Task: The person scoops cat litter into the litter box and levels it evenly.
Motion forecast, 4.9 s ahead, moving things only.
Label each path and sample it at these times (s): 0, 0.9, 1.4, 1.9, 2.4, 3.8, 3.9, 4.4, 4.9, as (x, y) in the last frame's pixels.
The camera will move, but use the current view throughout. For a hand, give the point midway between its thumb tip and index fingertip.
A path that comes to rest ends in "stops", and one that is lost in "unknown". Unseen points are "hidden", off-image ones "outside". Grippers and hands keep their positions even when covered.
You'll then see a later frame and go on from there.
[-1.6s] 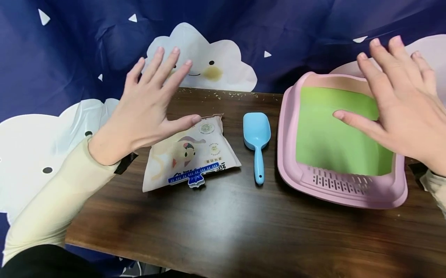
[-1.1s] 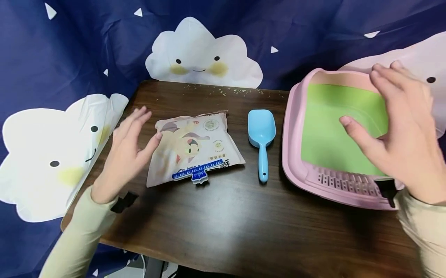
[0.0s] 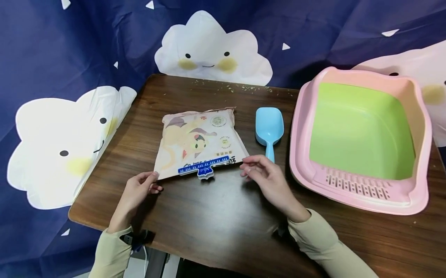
dark blue bag clip: (204, 167) (206, 165) (214, 161) (217, 160) (217, 160) (218, 159) (219, 160) (220, 162) (222, 162)
left hand: (164, 173) (172, 173) (182, 173) (187, 175) stops
right hand: (251, 164) (226, 171) (218, 170) (220, 169) (220, 169) (223, 169) (224, 169) (226, 171) (228, 172)

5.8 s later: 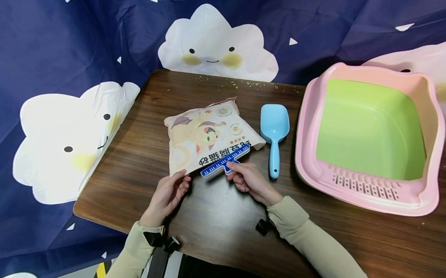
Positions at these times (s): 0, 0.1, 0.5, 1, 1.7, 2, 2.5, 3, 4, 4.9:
dark blue bag clip: (226, 161) (227, 161) (228, 163) (231, 166) (240, 166) (242, 167) (244, 173) (246, 180) (255, 185) (256, 186)
left hand: (191, 172) (191, 172) (191, 173) (191, 172) (191, 173) (190, 173) (181, 169) (187, 175) (189, 180) (182, 175)
right hand: (233, 170) (233, 171) (234, 173) (238, 176) (247, 176) (249, 177) (251, 185) (253, 192) (267, 194) (270, 194)

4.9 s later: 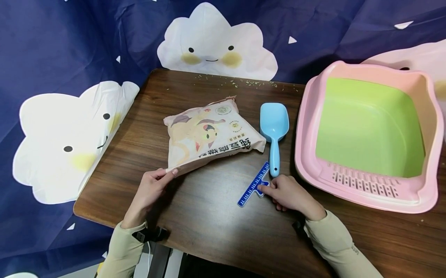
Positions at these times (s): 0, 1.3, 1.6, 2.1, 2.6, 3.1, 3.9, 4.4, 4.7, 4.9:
beige cat litter bag: (208, 134) (206, 140) (205, 141) (202, 143) (202, 143) (203, 143) (206, 143) (211, 142) stops
left hand: (183, 174) (174, 170) (171, 169) (167, 166) (163, 163) (162, 168) (176, 176) (187, 177) (189, 183) (185, 178)
right hand: (271, 193) (260, 149) (258, 149) (256, 151) (255, 151) (258, 144) (254, 146) (247, 148) stops

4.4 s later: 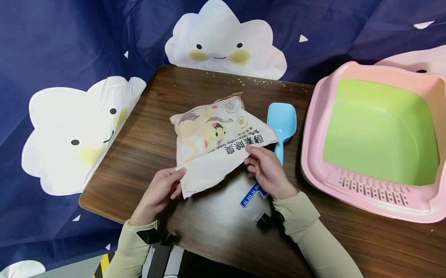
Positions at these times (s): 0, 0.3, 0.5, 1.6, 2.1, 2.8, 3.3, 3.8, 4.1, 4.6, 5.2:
beige cat litter bag: (216, 141) (217, 140) (217, 140) (221, 132) (223, 131) (222, 132) (223, 132) (223, 131) (224, 131) (226, 130) (223, 128)
left hand: (191, 175) (193, 182) (189, 177) (253, 146) (259, 144) (256, 143) (249, 142) (239, 145) (242, 136) (232, 118) (212, 109)
right hand: (253, 148) (253, 150) (254, 150) (258, 127) (264, 130) (270, 129) (261, 136) (258, 140) (262, 142) (262, 147) (268, 147)

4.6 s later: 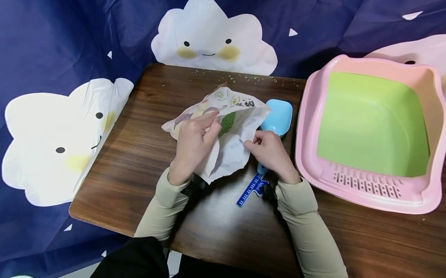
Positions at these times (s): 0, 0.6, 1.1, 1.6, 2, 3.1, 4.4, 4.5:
left hand: (224, 119) (202, 110) (198, 109) (196, 106) (213, 116) (204, 130) (215, 118) (214, 116)
right hand: (256, 146) (262, 146) (252, 145) (258, 141) (249, 128) (266, 125) (274, 135) (272, 142)

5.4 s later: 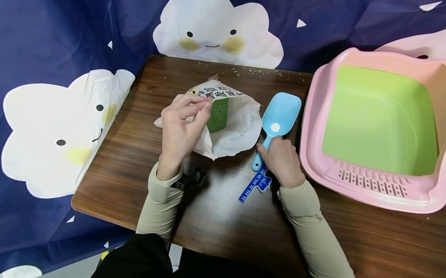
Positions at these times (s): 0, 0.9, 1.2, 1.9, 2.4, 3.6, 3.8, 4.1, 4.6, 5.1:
light blue plastic scoop: (276, 126) (269, 122) (276, 112) (281, 105) (284, 103) (273, 137) (266, 137) (253, 132) (248, 127) (249, 128)
left hand: (215, 104) (209, 99) (209, 100) (208, 100) (208, 100) (207, 99) (208, 100) (209, 100) (211, 102) (216, 108)
right hand: (270, 148) (273, 140) (282, 128) (294, 124) (302, 125) (306, 150) (297, 150) (279, 144) (269, 137) (269, 137)

